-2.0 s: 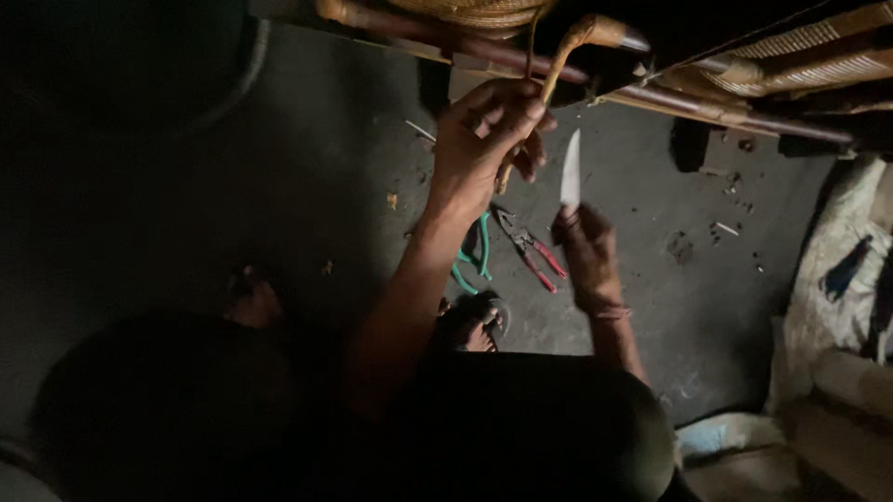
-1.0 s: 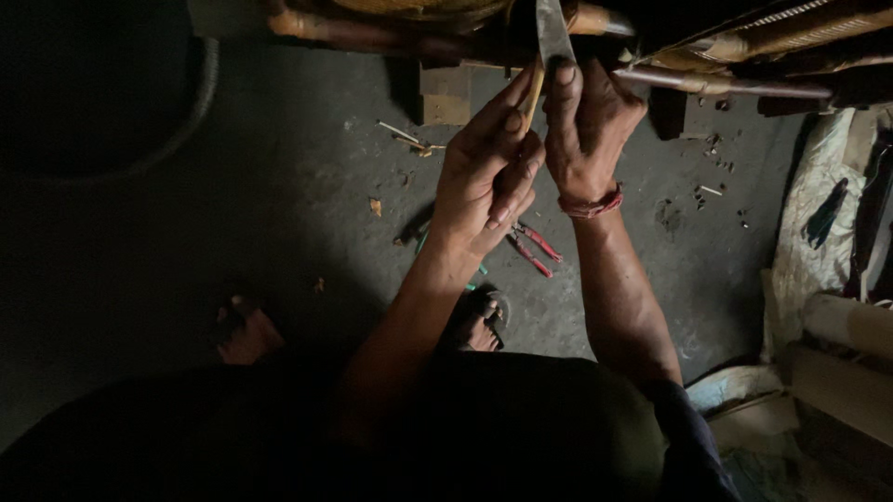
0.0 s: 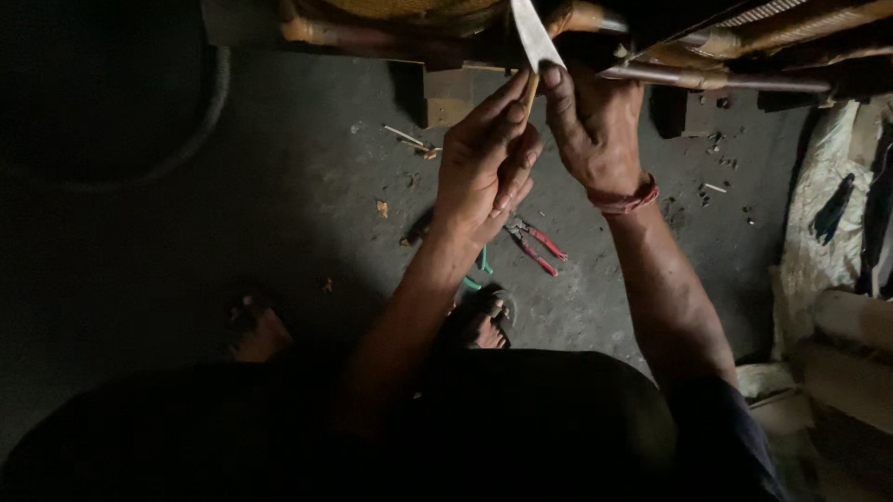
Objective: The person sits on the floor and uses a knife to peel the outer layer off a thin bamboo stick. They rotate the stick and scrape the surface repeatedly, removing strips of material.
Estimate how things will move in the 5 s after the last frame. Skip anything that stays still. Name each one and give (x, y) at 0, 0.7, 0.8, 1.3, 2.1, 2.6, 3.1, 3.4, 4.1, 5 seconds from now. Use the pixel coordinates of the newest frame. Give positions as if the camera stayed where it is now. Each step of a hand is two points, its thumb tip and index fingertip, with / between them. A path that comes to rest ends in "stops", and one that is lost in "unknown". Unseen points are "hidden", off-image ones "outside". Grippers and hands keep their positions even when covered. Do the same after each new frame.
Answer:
knife with dark handle: (551, 70) (549, 94) (554, 105) (613, 85) (566, 65) (592, 74) (583, 84) (612, 116) (604, 99) (597, 108)
tan bamboo stick with white core: (529, 100) (525, 103) (525, 105) (527, 100) (519, 86) (530, 90) (531, 94) (520, 85) (528, 98) (527, 96)
left hand: (512, 122)/(524, 81) (507, 124)/(512, 82) (510, 119)/(518, 76) (517, 108)/(543, 97) (518, 98)/(530, 83) (528, 99)/(536, 86) (526, 100)/(535, 82) (529, 102)/(528, 86) (524, 112)/(526, 77) (519, 115)/(527, 96)
right hand: (554, 77)/(558, 104) (544, 98)/(546, 90) (540, 104)/(545, 100) (603, 79)/(616, 109) (552, 65)/(553, 25) (572, 70)/(570, 1) (558, 79)/(571, 47) (604, 113)/(599, 130) (567, 78)/(565, 83) (570, 107)/(584, 110)

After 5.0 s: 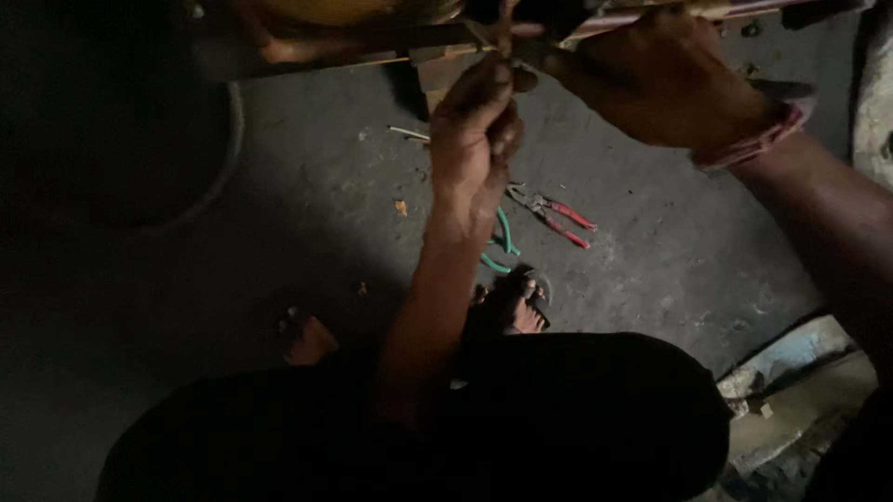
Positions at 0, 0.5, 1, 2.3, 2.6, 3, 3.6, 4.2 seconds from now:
knife with dark handle: (572, 61) (564, 52) (571, 67) (572, 61) (607, 172) (526, 246) stops
tan bamboo stick with white core: (504, 63) (513, 64) (525, 70) (505, 76) (512, 73) (507, 77) (508, 115) (505, 104)
left hand: (498, 85)/(504, 62) (505, 85)/(512, 68) (507, 91)/(519, 71) (506, 75)/(519, 67) (509, 79)/(528, 68) (504, 104)/(513, 90) (502, 140)/(517, 134) (503, 158)/(518, 156)
right hand: (547, 66)/(565, 66) (542, 51)/(556, 54) (553, 76)/(551, 52) (558, 78)/(562, 77) (584, 163)/(595, 170) (529, 245)/(541, 237) (528, 159)/(521, 168) (557, 105)/(535, 118)

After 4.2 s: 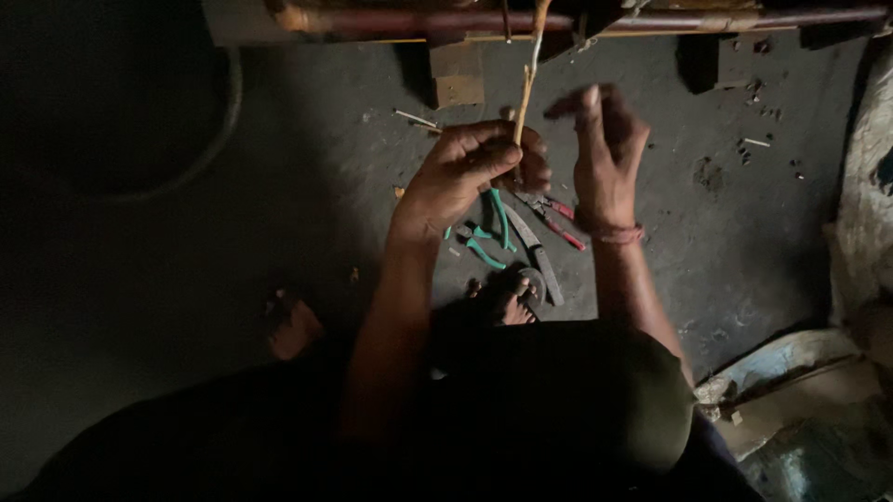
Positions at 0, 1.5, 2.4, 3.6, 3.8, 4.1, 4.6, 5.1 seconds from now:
knife with dark handle: (536, 251) (536, 251) (536, 251) (577, 99) (539, 139) (577, 96) (643, 96) (589, 163)
tan bamboo stick with white core: (527, 92) (525, 106) hidden (479, 95) (484, 92) (489, 88) (513, 51) (537, 72)
short tan peeled strip: hidden hidden (501, 196) (405, 177) stops
left hand: (520, 149)/(536, 147) (522, 126)/(544, 116) (522, 171)/(519, 160) (469, 140)/(491, 133) (474, 136)/(491, 101) (486, 142)/(497, 100) (510, 66)/(528, 62) (516, 71)/(559, 74)
right hand: (580, 97)/(556, 109) (513, 179)/(505, 189) (581, 194)/(574, 189) (570, 82)/(586, 89) (511, 84)/(532, 85) (536, 66)/(556, 68) (639, 81)/(647, 95) (573, 163)/(580, 173)

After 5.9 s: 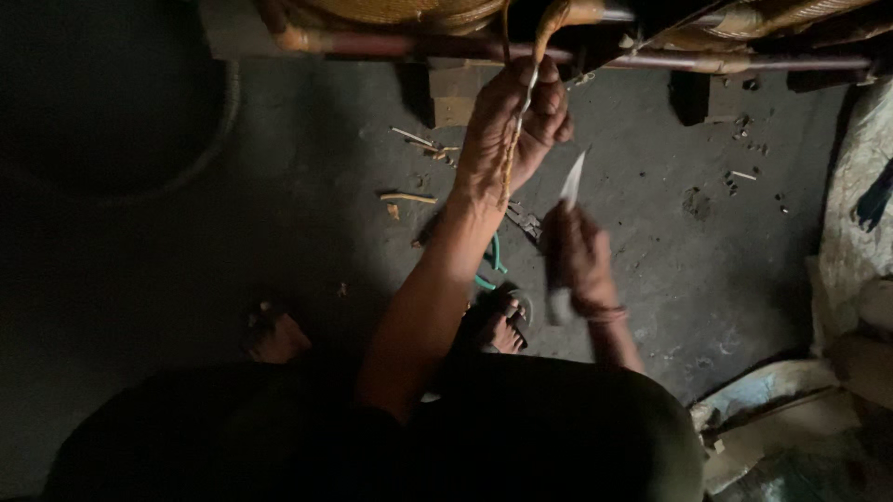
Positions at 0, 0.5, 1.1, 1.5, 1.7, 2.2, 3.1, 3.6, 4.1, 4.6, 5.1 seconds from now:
knife with dark handle: (564, 230) (574, 138) (563, 143) (582, 159) (573, 159) (573, 155) (581, 137) (585, 179) (566, 253) (557, 256) (553, 252)
tan bamboo stick with white core: (525, 103) (527, 90) (524, 86) (528, 89) (520, 94) (521, 94) (532, 93) (546, 104) (566, 102) stops
thin brown cane strand: (505, 33) (505, 33) (505, 33) (505, 33) (505, 33) (505, 33) (505, 33) (505, 33) (505, 33) (505, 33) (538, 45)
left hand: (516, 87)/(546, 80) (522, 63)/(541, 50) (520, 62)/(537, 49) (511, 64)/(533, 51) (504, 61)/(534, 63) (502, 64)/(529, 61) (522, 63)/(540, 56) (540, 113)/(543, 128) (527, 106)/(531, 89) (582, 68)/(590, 57) (586, 83)/(596, 33)
right hand: (565, 208)/(546, 227) (569, 82)/(547, 134) (547, 96)/(538, 128) (540, 97)/(546, 134) (538, 98)/(536, 122) (537, 90)/(522, 100) (555, 99)/(558, 125) (570, 190)/(565, 180) (541, 251)/(543, 246) (539, 251)/(559, 239) (540, 251)/(553, 234)

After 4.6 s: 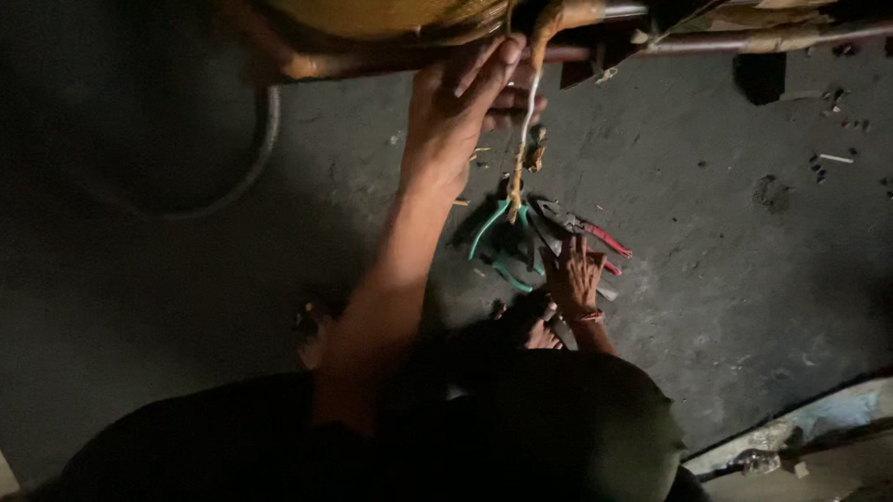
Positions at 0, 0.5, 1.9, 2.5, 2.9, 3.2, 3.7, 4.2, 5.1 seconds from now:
knife with dark handle: (561, 254) (560, 250) (541, 75) (546, 71) (535, 70) (548, 69) (531, 60) (531, 78) (546, 70)
thin brown cane strand: (508, 22) (521, 32) (525, 8) (524, 6) stops
left hand: (501, 57)/(518, 43) (506, 72)/(511, 17) (456, 74)/(455, 37) (460, 77)/(460, 46) (458, 74)/(463, 63) (460, 76)/(467, 58) (455, 64)/(465, 43) (467, 70)/(472, 57) (445, 54)/(463, 57)
right hand: (542, 249)/(563, 236) (546, 249)/(560, 231) (492, 46)/(510, 43) (510, 38)/(509, 26) (477, 46)/(477, 20) (496, 42)/(502, 24) (490, 41)/(475, 14) (486, 53)/(488, 26) (523, 49)/(523, 44)

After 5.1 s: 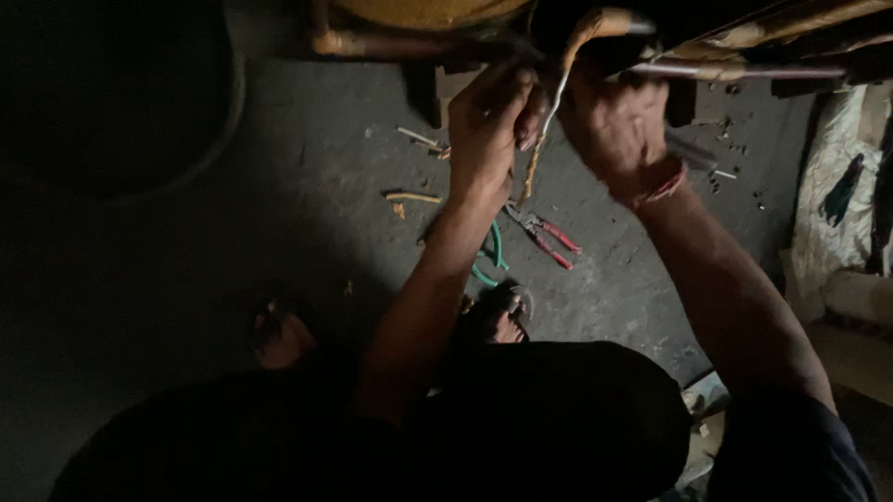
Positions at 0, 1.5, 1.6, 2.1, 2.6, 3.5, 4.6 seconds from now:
knife with dark handle: (593, 98) (606, 158) (594, 195) (572, 235) (561, 231) (571, 138) (584, 156)
thin brown cane strand: (530, 33) (536, 41) (534, 41) (532, 55) stops
left hand: (528, 76)/(540, 80) (518, 71)/(539, 84) (535, 71)/(550, 81) (519, 97)/(539, 93) (518, 92)/(523, 92) (516, 86)/(534, 93) (518, 85)/(540, 86)
right hand: (573, 78)/(575, 74) (594, 154)/(590, 168) (591, 186)/(579, 203) (570, 218)/(562, 245) (561, 220)/(549, 246) (547, 130)/(564, 135) (569, 144)/(565, 162)

